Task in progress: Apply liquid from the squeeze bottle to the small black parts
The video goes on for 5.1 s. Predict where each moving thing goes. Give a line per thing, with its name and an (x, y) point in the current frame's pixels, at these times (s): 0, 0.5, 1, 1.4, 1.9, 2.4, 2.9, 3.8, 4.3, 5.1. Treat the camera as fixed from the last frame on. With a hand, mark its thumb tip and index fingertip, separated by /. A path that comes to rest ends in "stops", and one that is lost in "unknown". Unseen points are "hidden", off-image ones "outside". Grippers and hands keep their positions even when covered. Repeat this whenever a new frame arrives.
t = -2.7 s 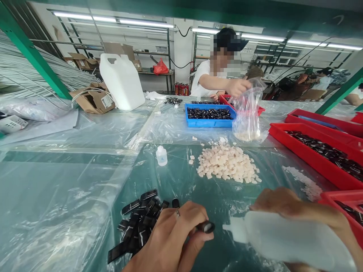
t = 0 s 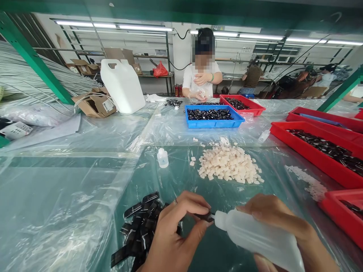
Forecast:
translucent squeeze bottle: hidden (257, 229) (244, 202) (238, 188) (210, 211) (210, 211) (198, 186) (192, 190) stops
small black plastic part: (206, 217) (207, 218) (207, 217) (206, 213) (182, 183) (180, 183) (167, 171) (168, 173) (194, 206) (201, 222)
small whitish plastic insert: hidden hidden hidden hidden hidden hidden hidden hidden (223, 194) (212, 217)
left hand: (206, 213)/(210, 219) (208, 215)/(212, 219) (208, 216)/(212, 219) (207, 209)/(209, 210) (187, 185)/(183, 184) (185, 184)/(184, 186) (169, 171)/(167, 172) (172, 174)/(171, 173) (198, 204)/(200, 206) (204, 221)/(208, 225)

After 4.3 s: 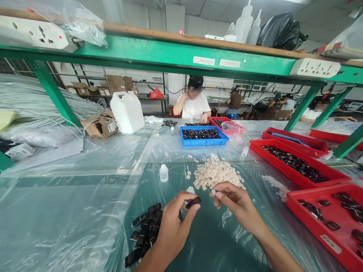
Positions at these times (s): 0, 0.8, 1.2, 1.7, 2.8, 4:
small black plastic part: (193, 202) (199, 212) (199, 213) (199, 214) (195, 219) (195, 214)
small whitish plastic insert: (213, 193) (205, 207) (205, 207) hidden hidden hidden
left hand: (196, 201)/(198, 203) (200, 212)/(203, 215) (202, 213)/(202, 219) (201, 214)/(199, 221) (206, 214)/(198, 218) (200, 210)/(194, 216)
right hand: (216, 192)/(212, 191) (210, 211)/(206, 207) (208, 209)/(205, 208) (214, 217)/(205, 218) (232, 195)/(233, 199) (207, 217)/(200, 212)

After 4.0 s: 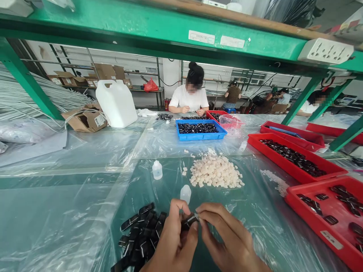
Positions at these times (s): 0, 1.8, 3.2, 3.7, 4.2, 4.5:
small black plastic part: (190, 220) (194, 222) (204, 204) (258, 201) hidden hidden
right hand: (204, 222)/(196, 218) (199, 222)/(194, 220) (211, 201)/(213, 197) (256, 193)/(256, 194) (294, 167)/(291, 163) (209, 206)/(207, 194)

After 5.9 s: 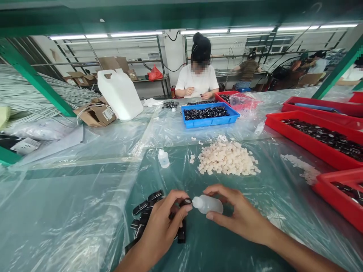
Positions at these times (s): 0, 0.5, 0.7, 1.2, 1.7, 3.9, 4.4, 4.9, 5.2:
translucent squeeze bottle: (209, 205) (221, 207) (226, 216) (227, 218) (229, 216) hidden hidden (244, 210) (235, 210)
small black plastic part: (186, 202) (186, 209) (191, 211) (194, 212) (194, 213) (198, 218) (199, 219) (189, 216) (189, 211)
left hand: (188, 203)/(190, 203) (188, 209)/(193, 207) (190, 211)/(195, 210) (192, 212)/(199, 210) (192, 211)/(199, 210) (193, 219)/(200, 214) (192, 219)/(199, 214) (191, 215)/(194, 211) (188, 207)/(199, 203)
right hand: (207, 213)/(204, 199) (218, 217)/(211, 200) (224, 226)/(213, 207) (227, 222)/(215, 207) (226, 219)/(216, 205) unknown

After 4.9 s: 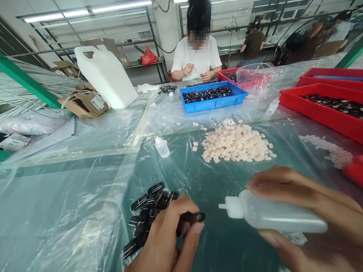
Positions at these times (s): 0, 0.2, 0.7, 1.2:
translucent squeeze bottle: (275, 213) (258, 212) (252, 217) (254, 231)
left hand: (195, 218)/(199, 211) (192, 207)/(205, 199) (201, 213)/(209, 212) (205, 216)/(215, 216)
right hand: (265, 213)/(255, 196) (243, 216)/(237, 197) (240, 219)/(236, 203) (246, 232)/(240, 216)

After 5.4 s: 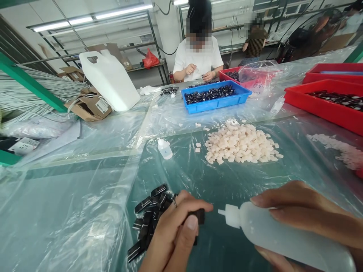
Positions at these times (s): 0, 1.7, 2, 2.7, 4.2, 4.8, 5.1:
translucent squeeze bottle: hidden (278, 181) (235, 191) (228, 196) stops
small black plastic part: hidden hidden hidden (180, 192) (179, 255) hidden hidden

